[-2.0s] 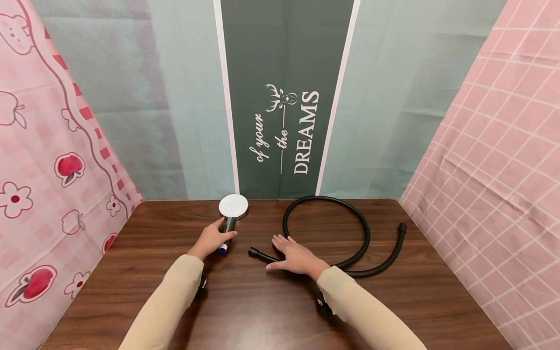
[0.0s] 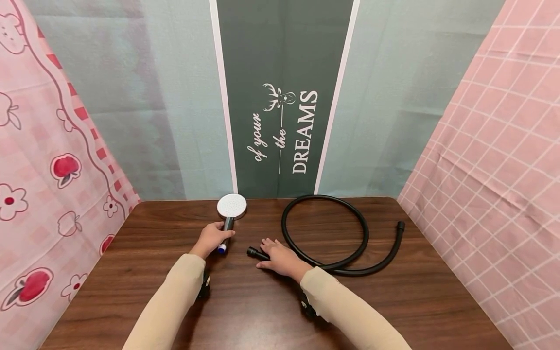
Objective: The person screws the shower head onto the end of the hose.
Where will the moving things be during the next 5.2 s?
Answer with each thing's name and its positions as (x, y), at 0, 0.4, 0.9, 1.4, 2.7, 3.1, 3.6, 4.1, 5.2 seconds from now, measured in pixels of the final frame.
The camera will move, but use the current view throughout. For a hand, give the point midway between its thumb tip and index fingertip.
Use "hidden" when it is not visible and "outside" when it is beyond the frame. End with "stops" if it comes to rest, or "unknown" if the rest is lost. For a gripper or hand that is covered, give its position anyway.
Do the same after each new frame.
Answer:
right hand: (263, 259) (262, 258) (262, 258) (261, 258) (258, 257) (256, 252) stops

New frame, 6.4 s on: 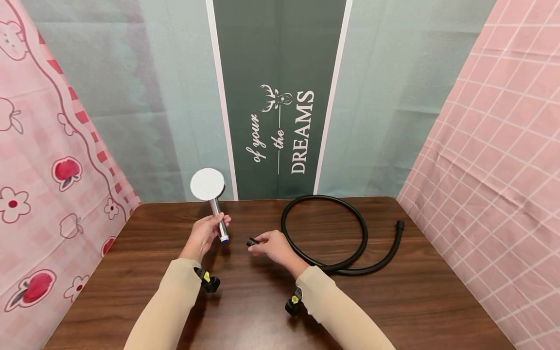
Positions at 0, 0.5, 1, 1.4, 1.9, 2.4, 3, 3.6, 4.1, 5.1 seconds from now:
white and chrome shower head: (213, 198) (209, 193) (205, 191) (202, 190) (200, 192) (198, 195) stops
right hand: (254, 249) (253, 246) (253, 243) (252, 242) (250, 239) stops

